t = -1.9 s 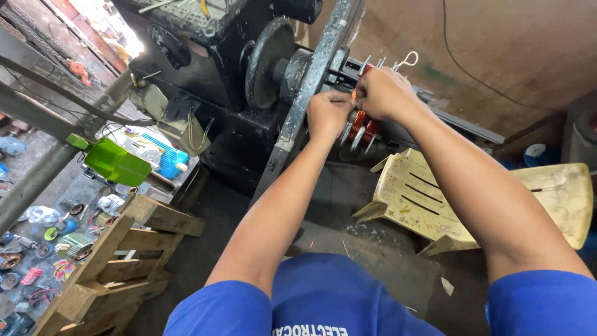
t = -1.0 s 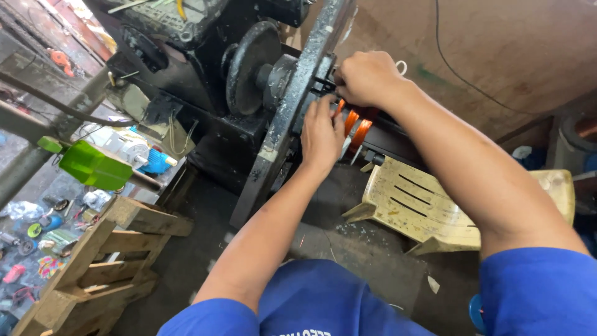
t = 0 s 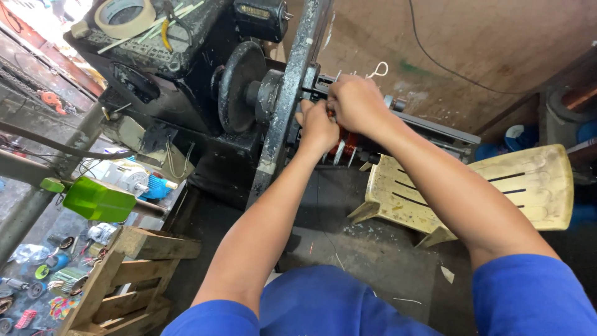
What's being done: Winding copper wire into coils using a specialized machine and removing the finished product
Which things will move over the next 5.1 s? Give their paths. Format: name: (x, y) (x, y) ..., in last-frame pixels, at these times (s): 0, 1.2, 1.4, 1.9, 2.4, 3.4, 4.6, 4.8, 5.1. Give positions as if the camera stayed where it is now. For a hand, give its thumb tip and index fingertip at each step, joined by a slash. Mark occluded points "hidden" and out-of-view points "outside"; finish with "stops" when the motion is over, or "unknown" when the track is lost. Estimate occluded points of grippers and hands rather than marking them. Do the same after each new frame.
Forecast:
left hand: (332, 121)/(329, 110) (331, 122)/(326, 118) (335, 120)/(327, 118) (332, 119)/(326, 122) (334, 120)/(327, 119) (336, 119)/(328, 116) (337, 121)/(330, 113) (336, 125)/(327, 116) (323, 160)/(311, 150)
right hand: (335, 103)/(338, 101) (333, 114)/(338, 111) (335, 116)/(338, 110) (342, 110)/(334, 110) (340, 111)/(337, 105) (339, 113)/(337, 111) (336, 110)/(336, 106) (334, 108)/(332, 96) (305, 116)/(299, 103)

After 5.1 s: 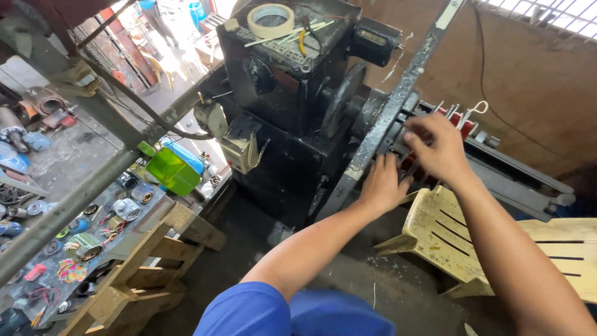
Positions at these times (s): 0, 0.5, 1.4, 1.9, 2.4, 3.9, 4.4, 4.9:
yellow-handled wire cutters: (306, 39) (306, 39) (392, 97) (433, 195) (416, 199) (420, 194) (425, 170) (431, 157)
left hand: (409, 178)/(398, 166) (408, 188)/(410, 183) (406, 178)/(404, 181) (399, 185)/(403, 186) (392, 192)/(397, 192) (405, 212)/(401, 209) (398, 215)/(398, 212) (383, 213)/(387, 200)
right hand: (406, 134)/(404, 120) (326, 41)/(332, 32) (388, 96)/(388, 117) (426, 203)/(422, 203) (414, 206)/(423, 215) (408, 203)/(408, 205) (417, 179)/(417, 175) (421, 164)/(425, 172)

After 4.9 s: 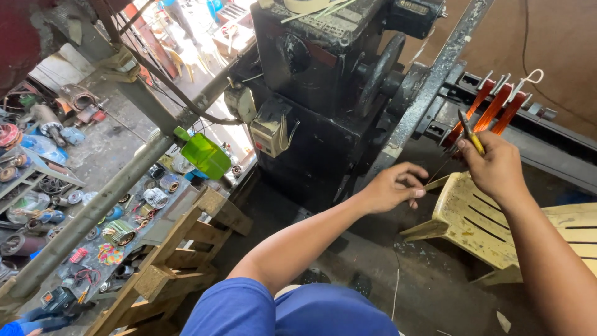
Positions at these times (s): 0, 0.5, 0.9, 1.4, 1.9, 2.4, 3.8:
yellow-handled wire cutters: (472, 135) (457, 129) (436, 203) (414, 212) (388, 210) (383, 213) (344, 136)
short piece of copper wire: (438, 171) (426, 141) (389, 169) (394, 174) (371, 174) (372, 176) (340, 169)
left hand: (421, 193)/(425, 180) (402, 184)/(409, 170) (385, 213)/(382, 184) (387, 228)/(386, 191) (366, 224)/(368, 186) (363, 228)/(368, 190) (332, 184)/(335, 170)
right hand: (461, 143)/(465, 152) (451, 136)/(441, 138) (441, 212)/(432, 209) (417, 223)/(413, 221) (394, 219)/(404, 221) (380, 221)/(403, 231) (336, 155)/(332, 149)

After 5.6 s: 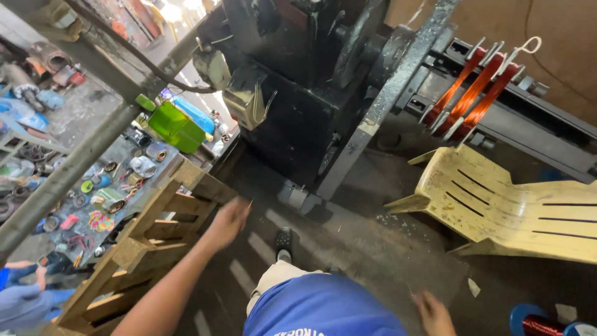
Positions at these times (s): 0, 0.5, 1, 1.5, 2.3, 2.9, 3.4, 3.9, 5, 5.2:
short piece of copper wire: (249, 205) (240, 249) (232, 290) (321, 163) (315, 167) (378, 156) (461, 141) (470, 103) (455, 95) (453, 99)

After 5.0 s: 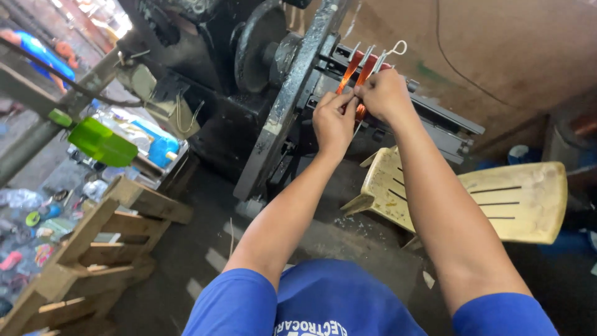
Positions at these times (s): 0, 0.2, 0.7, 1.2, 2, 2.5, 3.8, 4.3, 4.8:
yellow-handled wire cutters: hidden hidden hidden hidden hidden hidden hidden (230, 64) (211, 83)
short piece of copper wire: hidden hidden hidden hidden hidden hidden (257, 178) (165, 93) (181, 106)
left hand: (356, 100)/(355, 93) (353, 98)/(352, 91) (352, 97)/(349, 95) (354, 93)/(352, 80) (356, 95)/(350, 95) (358, 97)/(354, 97) (252, 180)/(261, 187) (163, 107)/(170, 107) (169, 115)/(175, 117)
right hand: (357, 89)/(363, 95) (357, 94)/(361, 95) (362, 82)/(360, 82) (358, 65)/(360, 59) (347, 79)/(350, 70) (359, 92)/(357, 84) unknown

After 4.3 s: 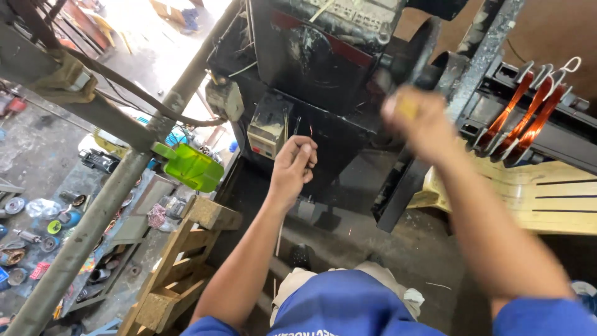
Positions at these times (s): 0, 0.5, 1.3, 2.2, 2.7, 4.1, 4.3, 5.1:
yellow-handled wire cutters: (401, 103) (371, 122) (381, 173) (372, 158) hidden hidden hidden (373, 5)
short piece of copper wire: (311, 133) (345, 151) (353, 134) (349, 121) (322, 115) (359, 221) (357, 222) (535, 170)
left hand: (308, 147)/(316, 147) (333, 161)/(341, 164) (336, 170)/(356, 141) (334, 167)/(353, 121) (336, 158)/(327, 118) (360, 216)/(361, 208) (361, 216)/(360, 208) (535, 179)/(529, 170)
right hand: (378, 111)/(387, 105) (351, 131)/(349, 135) (376, 181)/(370, 184) (371, 164)/(381, 170) unknown

